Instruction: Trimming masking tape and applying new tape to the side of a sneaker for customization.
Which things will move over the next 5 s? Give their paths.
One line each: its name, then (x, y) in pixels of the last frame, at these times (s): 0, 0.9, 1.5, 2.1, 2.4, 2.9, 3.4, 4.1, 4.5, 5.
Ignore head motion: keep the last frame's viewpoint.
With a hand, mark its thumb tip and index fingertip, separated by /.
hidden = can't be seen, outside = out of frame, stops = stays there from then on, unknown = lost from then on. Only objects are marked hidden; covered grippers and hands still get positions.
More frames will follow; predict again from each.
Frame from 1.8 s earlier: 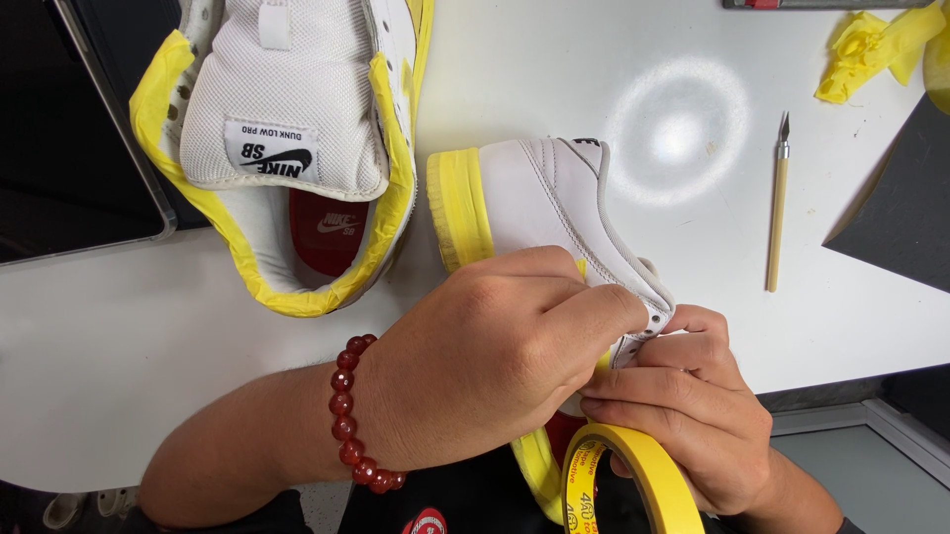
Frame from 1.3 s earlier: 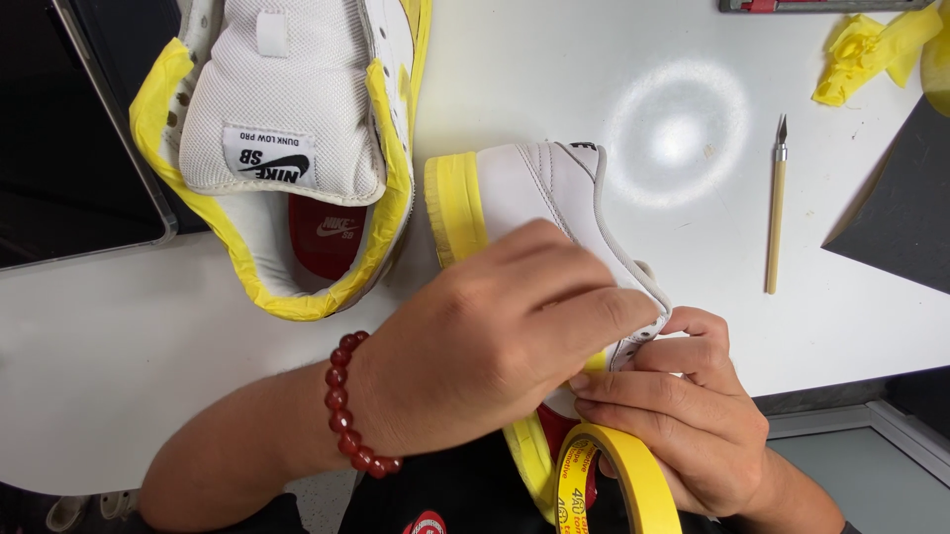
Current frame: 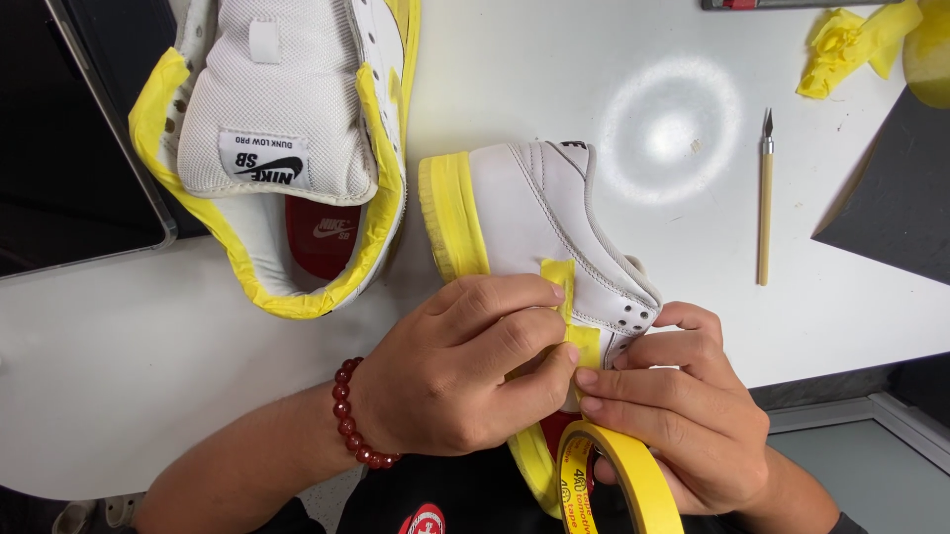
narrow yellow masking tape roll: (617, 484) (609, 488) (616, 492) (630, 505) (613, 502) (594, 488) (586, 482) stops
left hand: (553, 367)/(561, 357) (560, 354)/(581, 326) (551, 359)/(577, 329) (565, 396)/(548, 365) (567, 360)/(540, 364) (576, 352)/(551, 356) (576, 344)/(552, 350) (567, 331)/(572, 318) (569, 336)/(571, 325) (571, 324)/(558, 321)
right hand: (580, 475)/(588, 401) (588, 469)/(580, 397) (605, 480)/(596, 412) (630, 482)/(615, 418) (597, 483)/(596, 414) (573, 459)/(587, 401) (572, 430)/(584, 404) (565, 415)/(584, 403) (552, 440)/(582, 406) (571, 419)/(582, 402)

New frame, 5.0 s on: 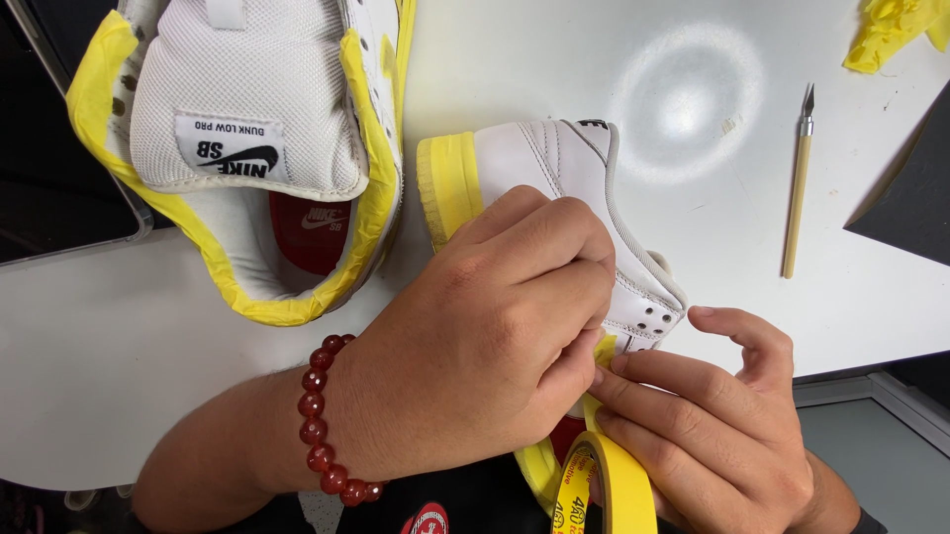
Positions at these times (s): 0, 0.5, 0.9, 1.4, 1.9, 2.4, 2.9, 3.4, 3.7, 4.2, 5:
white sneaker with red toe: (570, 303) (570, 302) (574, 300) (576, 304) (573, 304) (575, 304) (575, 302) (570, 312) (580, 311) (604, 366) (719, 513)
narrow yellow masking tape roll: (606, 490) (616, 491) (638, 492) (650, 494) (660, 492) (658, 490) (658, 483) (658, 507) (667, 518) outside outside
left hand: (596, 328)/(583, 325) (587, 335)/(603, 316) (593, 325)/(606, 314) (605, 361)/(603, 343) (568, 391)/(548, 383) (565, 390)/(557, 383) (577, 387)/(534, 407) (592, 400)/(621, 376) (599, 406)/(610, 384) (619, 350)/(764, 268) (737, 530)/(761, 485)
right hand: (591, 429)/(602, 409) (575, 453)/(599, 405) (598, 486)/(616, 409) (616, 483)/(627, 410) (599, 431)/(646, 409) (605, 435)/(644, 420) (636, 413)/(680, 402) (637, 460)/(674, 432) (616, 478)/(666, 446) (659, 503)/(654, 462) (842, 524)/outside

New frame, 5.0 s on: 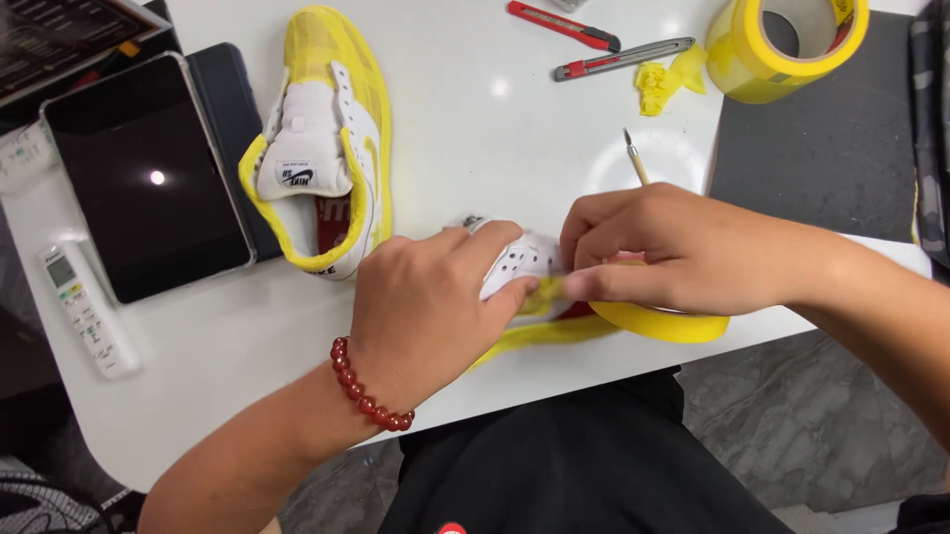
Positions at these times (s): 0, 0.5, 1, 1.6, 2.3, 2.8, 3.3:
white sneaker with red toe: (520, 285) (477, 185) (491, 172) (496, 169) (500, 161) (506, 164) (486, 212)
narrow yellow masking tape roll: (659, 309) (530, 254) (539, 253) (544, 252) (547, 235) (605, 212) (702, 179)
left hand: (526, 288)/(511, 244) (480, 246)/(443, 218) (489, 215)/(485, 178) (488, 218)/(490, 185) (490, 212)/(500, 189) (496, 213)/(493, 196) (442, 257)/(435, 238)
right hand: (600, 290)/(584, 311) (521, 235)/(512, 221) (515, 226)/(527, 207) (513, 220)/(535, 227) (525, 204)/(540, 216) (625, 199)/(631, 192) (668, 108)/(691, 93)

